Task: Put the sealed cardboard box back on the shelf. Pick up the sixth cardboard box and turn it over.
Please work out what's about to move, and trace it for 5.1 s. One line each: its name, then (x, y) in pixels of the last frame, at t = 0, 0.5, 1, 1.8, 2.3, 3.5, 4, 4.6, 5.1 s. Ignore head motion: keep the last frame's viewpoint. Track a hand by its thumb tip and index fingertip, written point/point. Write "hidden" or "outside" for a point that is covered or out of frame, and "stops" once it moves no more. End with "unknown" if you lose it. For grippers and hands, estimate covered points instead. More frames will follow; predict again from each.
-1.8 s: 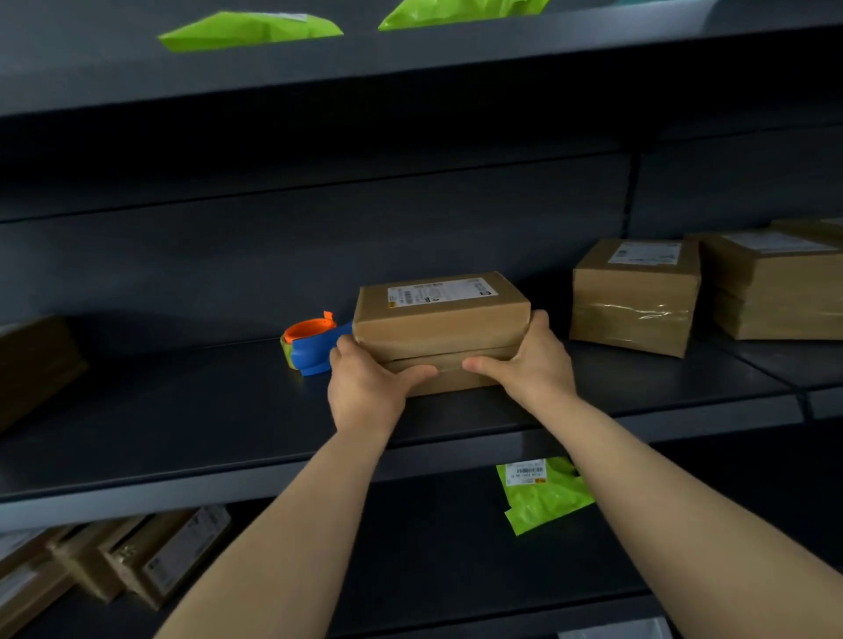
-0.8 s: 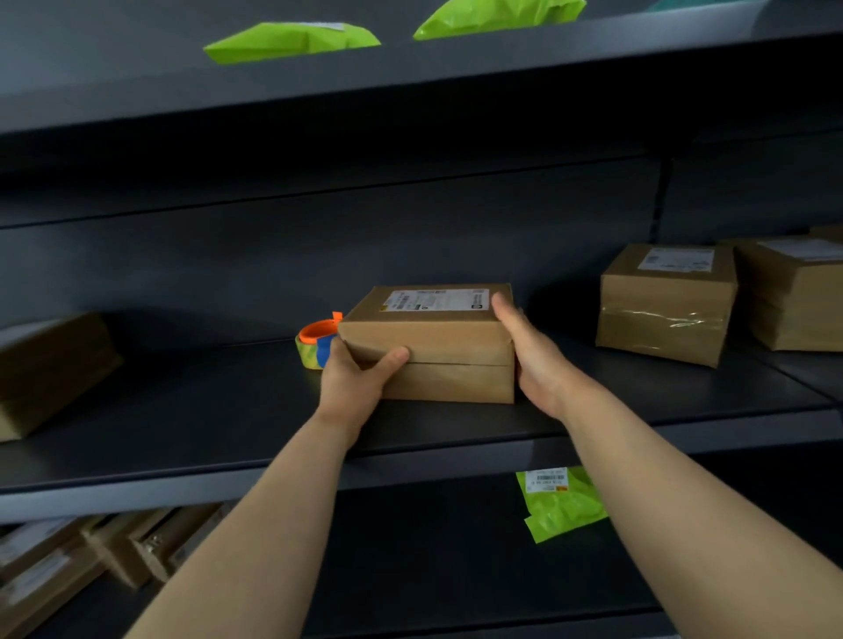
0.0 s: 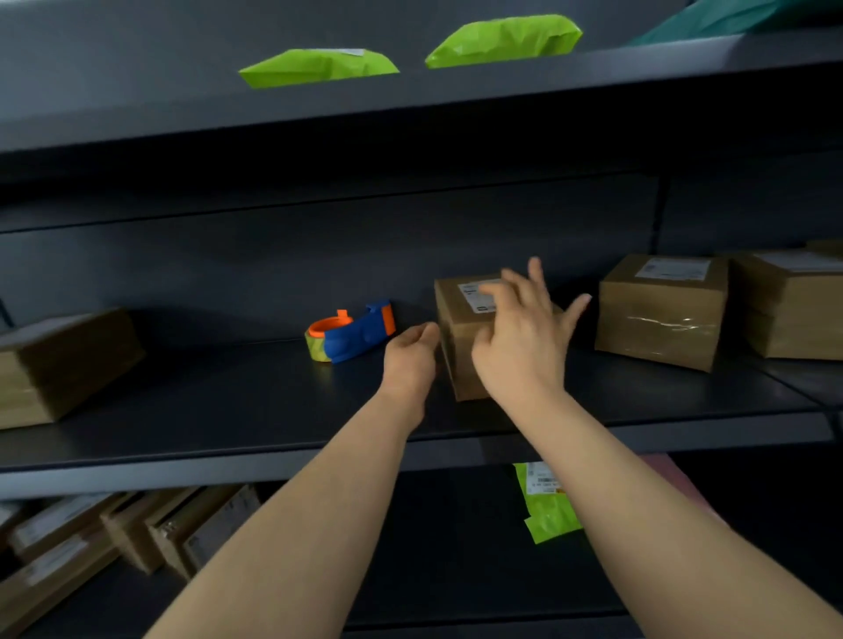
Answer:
brown cardboard box with white label: (472, 329) (529, 330) stops
brown cardboard box with small hole: (61, 365) (61, 365) (93, 367) (256, 353) (217, 329) (204, 357) (176, 359) (159, 349) (159, 349)
left hand: (433, 325)/(437, 324) (132, 359)/(148, 352) outside (99, 336)/(116, 347) (36, 322)/(85, 328) (45, 332)/(95, 345) (52, 338)/(55, 327) (295, 339)/(312, 320) (350, 342)/(319, 327)
right hand: (490, 327)/(483, 288) (208, 371)/(182, 366) (50, 390)/(30, 329) (269, 357)/(300, 312) (200, 298)/(217, 288) (231, 328)/(221, 336) (230, 339)/(232, 321) (360, 346)/(335, 330) (381, 364)/(357, 343)

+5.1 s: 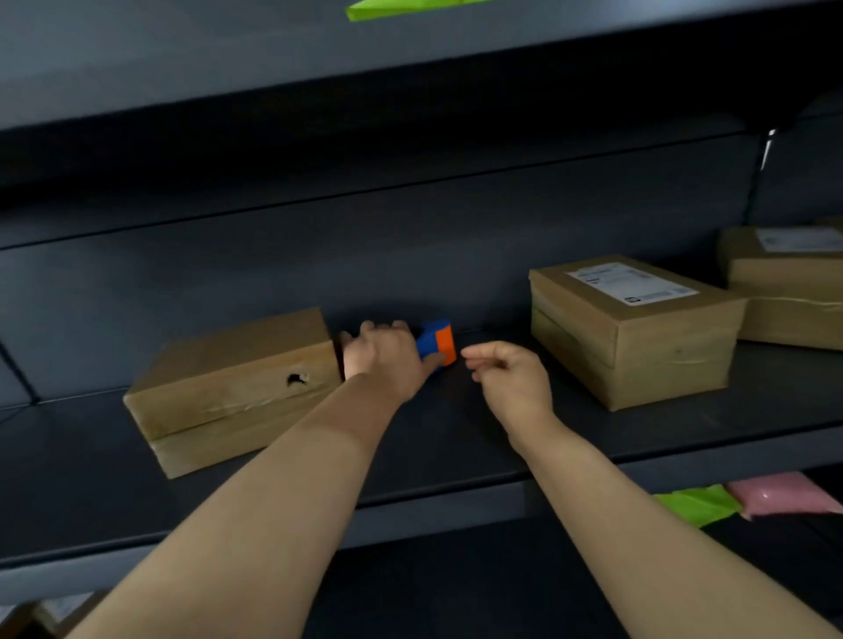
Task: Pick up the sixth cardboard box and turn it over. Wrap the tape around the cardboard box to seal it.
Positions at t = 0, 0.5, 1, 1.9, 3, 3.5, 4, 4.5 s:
blue and orange tape dispenser: (428, 345) (405, 352) (270, 464) (217, 486) (290, 422) (283, 435) (168, 447) (148, 458)
left hand: (438, 351)/(394, 336) (398, 376)/(400, 360) (223, 559)/(252, 470) (147, 622)/(182, 471) (254, 489)/(232, 422) (227, 492)/(220, 437) (106, 513)/(110, 447) (69, 538)/(59, 488)
right hand: (486, 374)/(462, 353) (501, 341)/(480, 333) (326, 419)/(312, 434) (234, 421)/(226, 432) (348, 372)/(340, 371) (348, 390)/(338, 392) (407, 351)/(402, 349) (369, 377)/(377, 361)

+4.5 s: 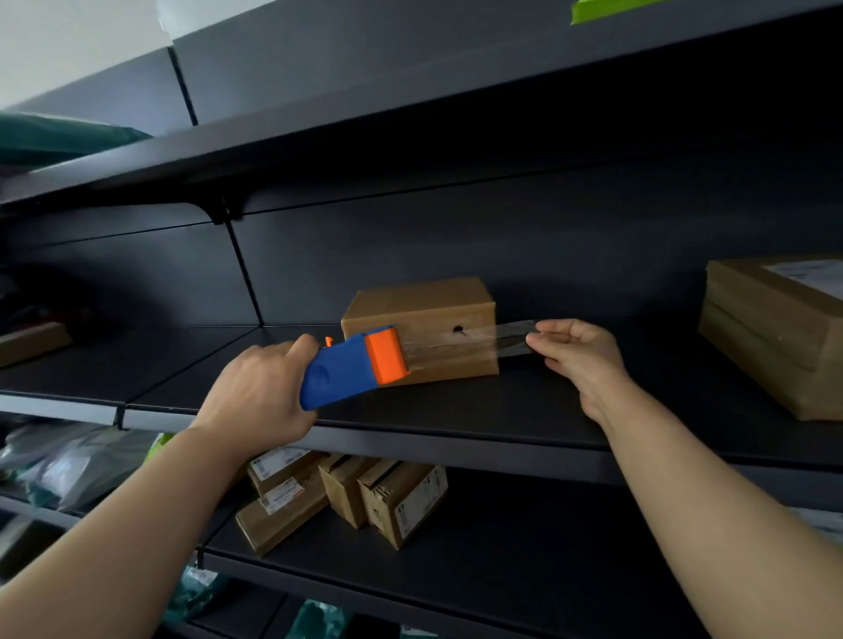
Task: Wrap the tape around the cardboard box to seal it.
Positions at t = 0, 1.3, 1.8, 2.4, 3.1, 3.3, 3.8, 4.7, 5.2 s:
blue and orange tape dispenser: (350, 369) (363, 359) (364, 358) (361, 355) (360, 359) (355, 360) (340, 363) (316, 351) (322, 342)
left hand: (309, 406)/(310, 370) (319, 402)/(318, 361) (324, 401)/(323, 360) (326, 399)/(324, 360) (326, 400)/(324, 362) (321, 401)/(319, 362) (309, 397)/(309, 359) (286, 374)/(299, 330) (288, 362)/(304, 323)
right hand: (524, 339)/(534, 327) (516, 325)/(527, 309) (498, 327)/(511, 311) (492, 321)/(504, 310) (508, 342)/(492, 317) (510, 318)/(499, 278) (413, 290)/(416, 300) (438, 295)/(441, 303) (435, 296)/(445, 307)

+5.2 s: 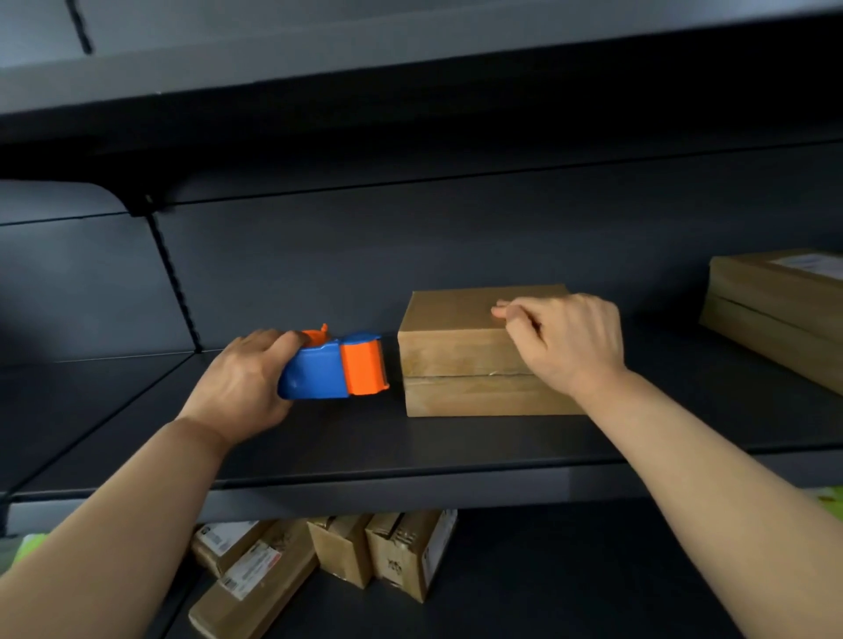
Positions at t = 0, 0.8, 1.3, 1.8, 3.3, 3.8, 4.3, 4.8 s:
brown cardboard box with small hole: (487, 352) (505, 349) (505, 345) (501, 346) (552, 357) (563, 360) (563, 359) (570, 347)
blue and orange tape dispenser: (329, 366) (375, 368) (377, 369) (380, 369) (388, 357) (386, 370) (395, 362) (450, 355)
left hand: (283, 397)/(307, 343) (350, 387)/(348, 354) (354, 387)/(350, 357) (362, 389)/(353, 354) (341, 382)/(346, 345) (328, 391)/(340, 351) (334, 385)/(344, 349) (385, 376)/(394, 352)
right hand: (512, 300)/(500, 313) (425, 293)/(454, 309) (403, 303)/(426, 322) (502, 291)/(510, 310) (525, 326)/(484, 307) (560, 331)/(512, 316) (559, 329)/(511, 312) (554, 318)/(547, 331)

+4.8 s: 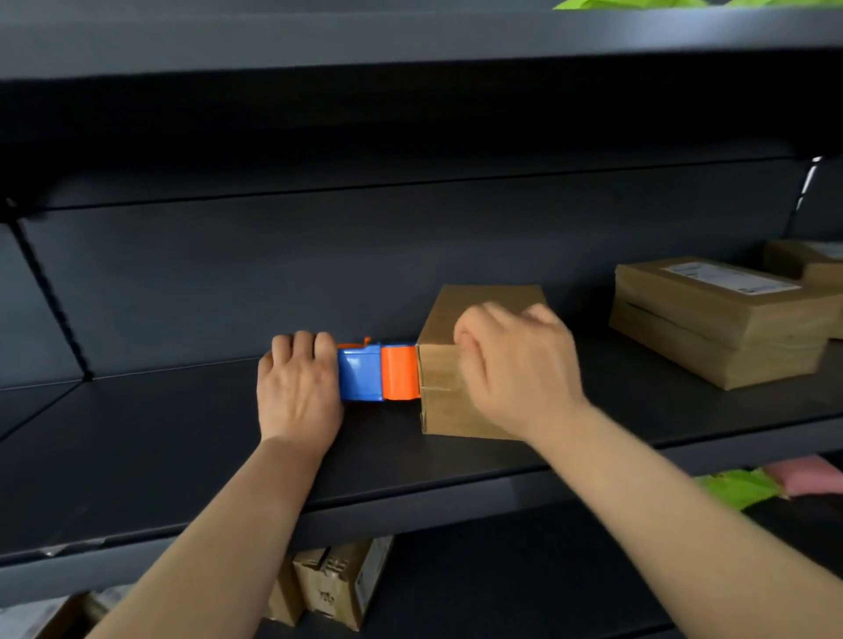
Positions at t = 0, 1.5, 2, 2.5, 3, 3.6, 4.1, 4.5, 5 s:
brown cardboard box with small hole: (487, 358) (510, 368) (520, 366) (520, 366) (517, 366) (516, 352) (521, 345) (524, 343) (534, 358)
blue and orange tape dispenser: (374, 370) (348, 367) (355, 391) (357, 387) (365, 370) (372, 373) (375, 378) (389, 384) (357, 376)
left hand: (305, 396)/(314, 370) (274, 384)/(290, 359) (286, 381)/(306, 359) (276, 409)/(300, 375) (280, 391)/(305, 358) (296, 385)/(320, 362) (301, 385)/(320, 363) (319, 386)/(336, 364) (281, 390)/(300, 362)
right hand: (469, 331)/(464, 344) (524, 339)/(483, 316) (541, 338)/(500, 317) (543, 337)/(503, 317) (541, 339)/(500, 318) (500, 324)/(523, 332) (418, 316)/(435, 329) (433, 328)/(431, 301) (490, 343)/(471, 331)

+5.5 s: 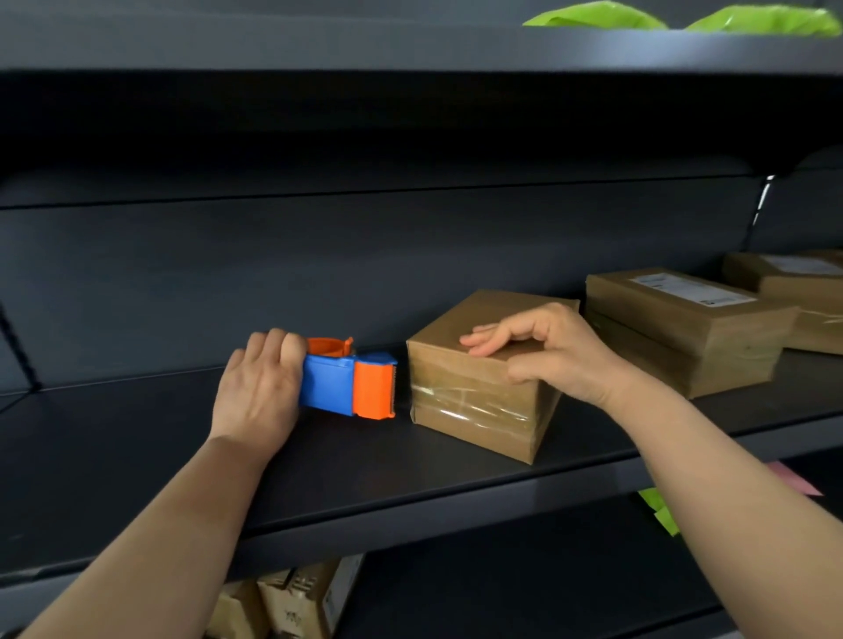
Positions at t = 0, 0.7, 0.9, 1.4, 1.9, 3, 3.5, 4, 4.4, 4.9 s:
brown cardboard box with small hole: (490, 374) (493, 357) (490, 357) (472, 357) (498, 370) (511, 366) (518, 354) (515, 353) (526, 351) (523, 360)
blue and orange tape dispenser: (344, 381) (374, 383) (375, 383) (394, 401) (339, 376) (367, 364) (371, 372) (369, 373) (373, 373) (379, 385)
left hand: (263, 394)/(284, 361) (300, 388)/(320, 362) (299, 391)/(321, 362) (346, 399)/(355, 371) (273, 394)/(287, 361) (301, 370)/(315, 343) (302, 383)/(318, 354) (304, 389)/(319, 359) (308, 389)/(321, 360) (322, 376)/(336, 354)
right hand: (501, 381)/(460, 356) (441, 340)/(472, 348) (437, 336)/(472, 346) (421, 337)/(413, 313) (493, 345)/(466, 341) (522, 347)/(489, 343) (427, 325)/(453, 334) (558, 312)/(547, 332) (437, 306)/(448, 311) (434, 334)/(419, 304)

